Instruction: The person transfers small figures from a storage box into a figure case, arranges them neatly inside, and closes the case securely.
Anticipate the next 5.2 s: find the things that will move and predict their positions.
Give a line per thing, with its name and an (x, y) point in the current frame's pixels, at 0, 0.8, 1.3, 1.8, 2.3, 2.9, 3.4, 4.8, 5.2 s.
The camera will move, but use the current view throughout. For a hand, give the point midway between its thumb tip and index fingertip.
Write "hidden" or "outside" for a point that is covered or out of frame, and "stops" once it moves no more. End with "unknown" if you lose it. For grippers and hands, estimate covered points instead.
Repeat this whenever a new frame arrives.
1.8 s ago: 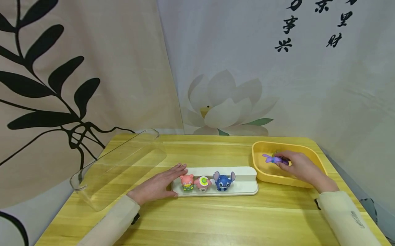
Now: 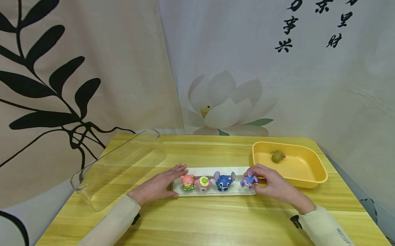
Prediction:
right hand: (245, 182) (240, 181) (242, 180) (241, 176) (240, 175) (245, 172) (260, 160) (268, 155) (267, 156)

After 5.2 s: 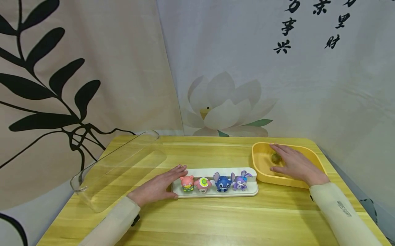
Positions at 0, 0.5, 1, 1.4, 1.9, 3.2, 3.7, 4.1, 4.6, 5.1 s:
olive green and pink figure: (276, 158) (276, 158) (276, 159) (277, 161) (278, 162) (284, 159) (283, 161) (278, 163) (271, 168) (264, 175)
right hand: (266, 157) (266, 158) (266, 161) (266, 162) (271, 163) (276, 160) (276, 162) (274, 162) (268, 165) (262, 173)

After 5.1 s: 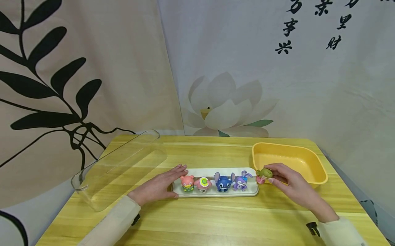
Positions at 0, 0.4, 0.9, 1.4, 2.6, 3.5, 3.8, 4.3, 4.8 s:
olive green and pink figure: (264, 176) (259, 180) (255, 182) (253, 183) (252, 184) (248, 184) stops
right hand: (262, 174) (257, 179) (253, 181) (252, 181) (249, 182) (265, 172) (268, 171) (266, 166) (266, 163)

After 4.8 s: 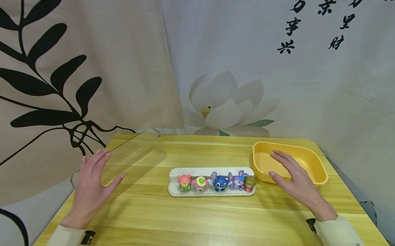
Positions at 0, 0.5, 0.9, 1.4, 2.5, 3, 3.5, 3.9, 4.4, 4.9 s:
clear plastic case cover: (121, 167) (121, 167) (121, 168) (121, 167) (166, 140) (182, 145) (197, 150) (208, 156) (215, 163) (215, 166)
left hand: (114, 165) (81, 173) (81, 177) (89, 177) (124, 152) (139, 152) (152, 152) (164, 154) (173, 156) (175, 158)
right hand: (266, 163) (255, 158) (241, 157) (223, 158) (220, 143) (228, 140) (241, 147) (252, 154) (257, 162) (254, 165)

